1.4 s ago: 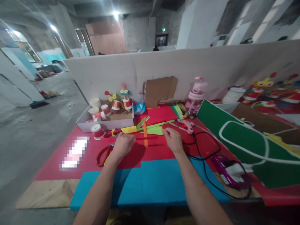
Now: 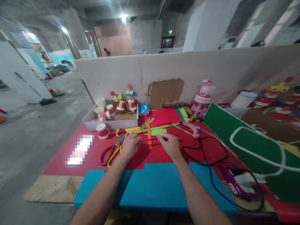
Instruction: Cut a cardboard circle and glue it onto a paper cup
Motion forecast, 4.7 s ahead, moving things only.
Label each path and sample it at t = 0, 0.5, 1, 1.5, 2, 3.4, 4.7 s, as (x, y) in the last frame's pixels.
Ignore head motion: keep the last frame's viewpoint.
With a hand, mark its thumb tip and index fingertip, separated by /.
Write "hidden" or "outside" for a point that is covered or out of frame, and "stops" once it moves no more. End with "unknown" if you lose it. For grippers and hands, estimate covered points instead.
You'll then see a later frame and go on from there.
red paper strip: (153, 140) (154, 147) (152, 148) (152, 149) (151, 149) (148, 146) (146, 143)
orange paper strip: (150, 135) (155, 129) stops
left hand: (140, 141)/(142, 142) (142, 148)/(143, 150) (141, 152)/(142, 153) (138, 152)/(141, 154) (138, 148)/(139, 150) (140, 145)/(140, 147) (142, 143)/(143, 143)
right hand: (157, 134)/(159, 141) (158, 136)/(158, 140) (147, 152)/(147, 152) (146, 152)/(147, 152) (146, 149)/(148, 150) (145, 149)/(147, 145) (147, 143)/(143, 144)

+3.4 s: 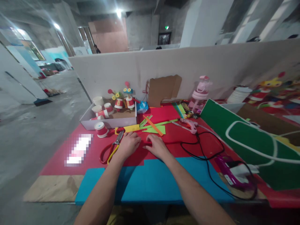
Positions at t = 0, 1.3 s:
right hand: (144, 146)/(146, 142) (146, 140)/(142, 141)

